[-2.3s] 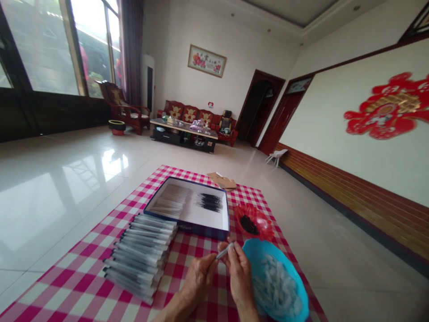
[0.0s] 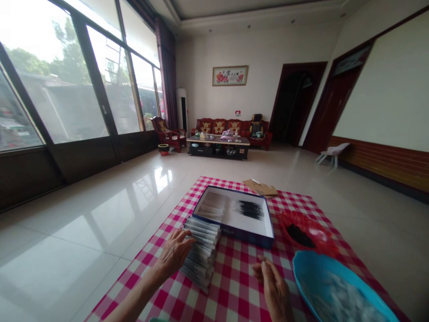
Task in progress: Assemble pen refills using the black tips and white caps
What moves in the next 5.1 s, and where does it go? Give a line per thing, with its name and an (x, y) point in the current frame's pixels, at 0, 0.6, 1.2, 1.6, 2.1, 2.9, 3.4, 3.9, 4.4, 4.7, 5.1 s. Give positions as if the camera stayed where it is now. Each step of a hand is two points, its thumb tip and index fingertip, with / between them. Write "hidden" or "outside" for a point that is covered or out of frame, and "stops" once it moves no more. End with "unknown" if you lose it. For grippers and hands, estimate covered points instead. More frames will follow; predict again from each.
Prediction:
clear pen barrel: hidden hidden hidden (253, 225) (252, 241) (250, 238) (251, 240) (263, 248) (275, 263) (274, 257) (270, 258)
black ink refill: hidden hidden hidden hidden hidden hidden hidden (279, 230) (296, 257) (283, 254) hidden
left hand: (190, 244)/(197, 242) (211, 213)/(211, 213) (222, 213)/(221, 208) (253, 223)/(254, 227) (256, 243)/(257, 242) (251, 240)/(254, 239) (252, 242)/(255, 240) (263, 252)/(266, 242) (274, 267)/(282, 260) (269, 259)/(276, 252) (263, 258)/(269, 248)
right hand: (265, 263)/(258, 261) (264, 262)/(258, 259) (264, 261)/(257, 258) (266, 262)/(255, 262) (265, 261)/(259, 256) (247, 215)/(244, 216) (241, 213)/(242, 212) (281, 221)/(290, 212) (306, 253)/(320, 246) (293, 256)/(291, 254) (278, 265)/(272, 249)

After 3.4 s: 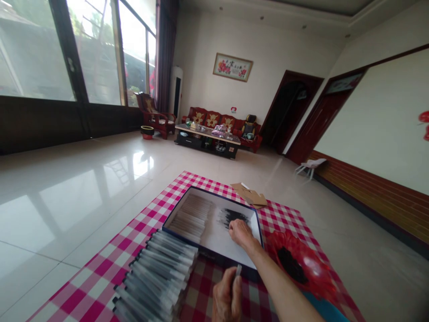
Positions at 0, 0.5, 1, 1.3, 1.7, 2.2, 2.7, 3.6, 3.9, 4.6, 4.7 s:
clear pen barrel: (237, 274) (255, 294) (269, 321) (268, 309) (261, 309) (260, 301) (258, 299) (256, 295) (256, 300) (237, 301) (236, 299)
black ink refill: hidden (278, 268) (301, 319) (283, 310) hidden hidden hidden hidden hidden hidden hidden
small black pen tip: hidden hidden hidden hidden hidden hidden hidden (270, 295) (267, 300) (261, 300) (262, 300)
left hand: (240, 280)/(242, 272) (253, 301)/(259, 284) outside/(278, 316) (262, 314)/(270, 300) (253, 309)/(261, 292) (253, 306)/(262, 293) (252, 305)/(261, 291) (250, 303)/(258, 290) (252, 306)/(261, 293) (251, 304)/(260, 294) (252, 304)/(260, 296)
right hand: (227, 227)/(228, 226) (285, 259)/(293, 244) (319, 319)/(332, 303) (299, 319)/(291, 307) outside/(266, 298) (310, 318)/(299, 296) (315, 274)/(309, 273) (280, 293)/(272, 280) (273, 304)/(267, 289) (268, 305)/(260, 291) (268, 306)/(260, 292)

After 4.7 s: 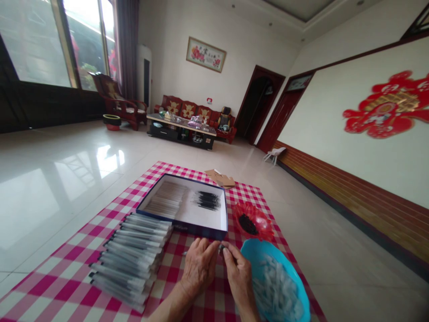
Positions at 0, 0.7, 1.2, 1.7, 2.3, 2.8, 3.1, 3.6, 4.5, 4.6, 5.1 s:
clear pen barrel: (203, 250) (201, 249) (203, 250) (203, 251) (200, 249) (202, 249) (206, 240) (200, 235) (226, 253) (229, 254) (230, 260)
translucent white pen cap: hidden hidden hidden hidden hidden hidden hidden hidden (264, 261) (258, 252) (246, 255)
left hand: (214, 250)/(220, 245) (213, 250)/(220, 244) (215, 252)/(221, 250) (217, 254)/(220, 252) (214, 254)/(217, 254) (215, 254)/(221, 250) (217, 258)/(218, 258) (206, 239)/(209, 245) (222, 259)/(229, 251) (224, 261)/(232, 251) (226, 264)/(234, 255)
right hand: (225, 248)/(221, 243) (227, 247)/(221, 246) (226, 247)/(220, 257) (226, 248)/(220, 257) (224, 248)/(218, 258) (224, 249)/(219, 261) (230, 247)/(220, 257) (218, 249)/(203, 258) (265, 260)/(262, 258) (261, 254)/(256, 249) (250, 253)/(248, 248)

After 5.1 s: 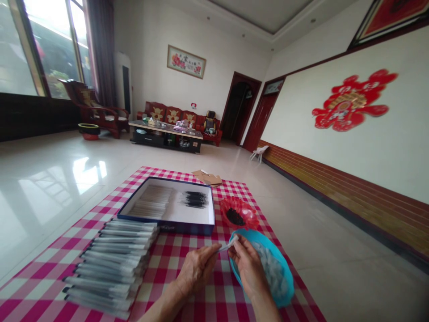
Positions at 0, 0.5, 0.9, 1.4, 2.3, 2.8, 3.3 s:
clear pen barrel: (218, 250) (216, 256) (216, 262) (218, 258) (214, 252) hidden hidden
translucent white pen cap: (232, 242) (228, 245) (229, 248) (226, 251) (227, 247) hidden hidden
left hand: (214, 255)/(221, 246) (220, 255)/(223, 266) (218, 257)/(222, 268) (220, 257)/(223, 271) (206, 258)/(212, 255) (84, 286)/(100, 277) (67, 267)/(77, 249)
right hand: (235, 240)/(234, 236) (232, 241)/(231, 236) (233, 244)/(232, 241) (233, 243)/(235, 246) (196, 283)/(194, 278) (194, 280)/(192, 275) (194, 280)/(191, 275)

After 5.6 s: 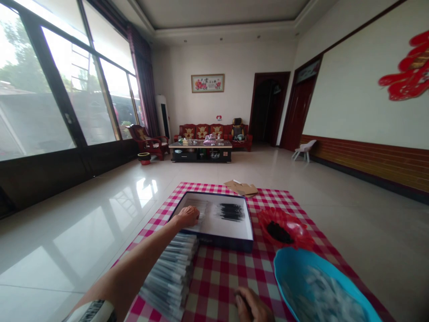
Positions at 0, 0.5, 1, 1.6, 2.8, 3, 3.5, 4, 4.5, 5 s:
clear pen barrel: hidden (211, 209) (230, 248) (221, 243) (235, 248) (246, 257) (254, 266) (250, 268) (242, 258) hidden
black ink refill: hidden hidden hidden hidden (245, 213) (266, 233) (272, 249) (272, 254) hidden hidden
left hand: (201, 219)/(200, 215) (211, 212)/(212, 210) (233, 248)/(236, 250) (223, 242)/(229, 241) (235, 249)/(239, 241) (246, 263)/(251, 253) (252, 274)/(259, 263) (252, 275)/(257, 269) (242, 262)/(246, 251) (240, 260)/(244, 246)

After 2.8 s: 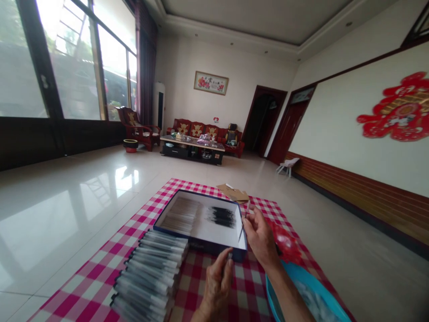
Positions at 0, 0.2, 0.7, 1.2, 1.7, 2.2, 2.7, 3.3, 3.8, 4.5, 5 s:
clear pen barrel: (229, 258) (241, 269) (249, 280) (245, 282) (237, 270) hidden hidden (240, 269) (233, 268) (223, 267) (219, 269)
black ink refill: (244, 221) (267, 245) (272, 264) (271, 269) hidden hidden hidden hidden hidden hidden hidden
small black pen tip: hidden hidden hidden hidden hidden hidden hidden hidden (264, 239) (240, 258) (240, 258)
left hand: (231, 260)/(233, 250) (242, 275)/(246, 264) (247, 289)/(254, 277) (247, 290)/(252, 283) (238, 275)/(242, 262) (235, 272)/(240, 257) (235, 273)/(242, 258) (237, 277)/(244, 262) (233, 270)/(239, 258) (232, 264)/(237, 257) (234, 266)/(238, 261)
right hand: (244, 217)/(247, 206) (270, 242)/(282, 227) (271, 266)/(289, 248) (272, 272)/(285, 255) (262, 268)/(247, 256) (259, 230)/(261, 226) (261, 239)/(262, 236) (262, 241)/(263, 237) (265, 238)/(262, 235) (244, 260)/(242, 256) (243, 262)/(240, 257)

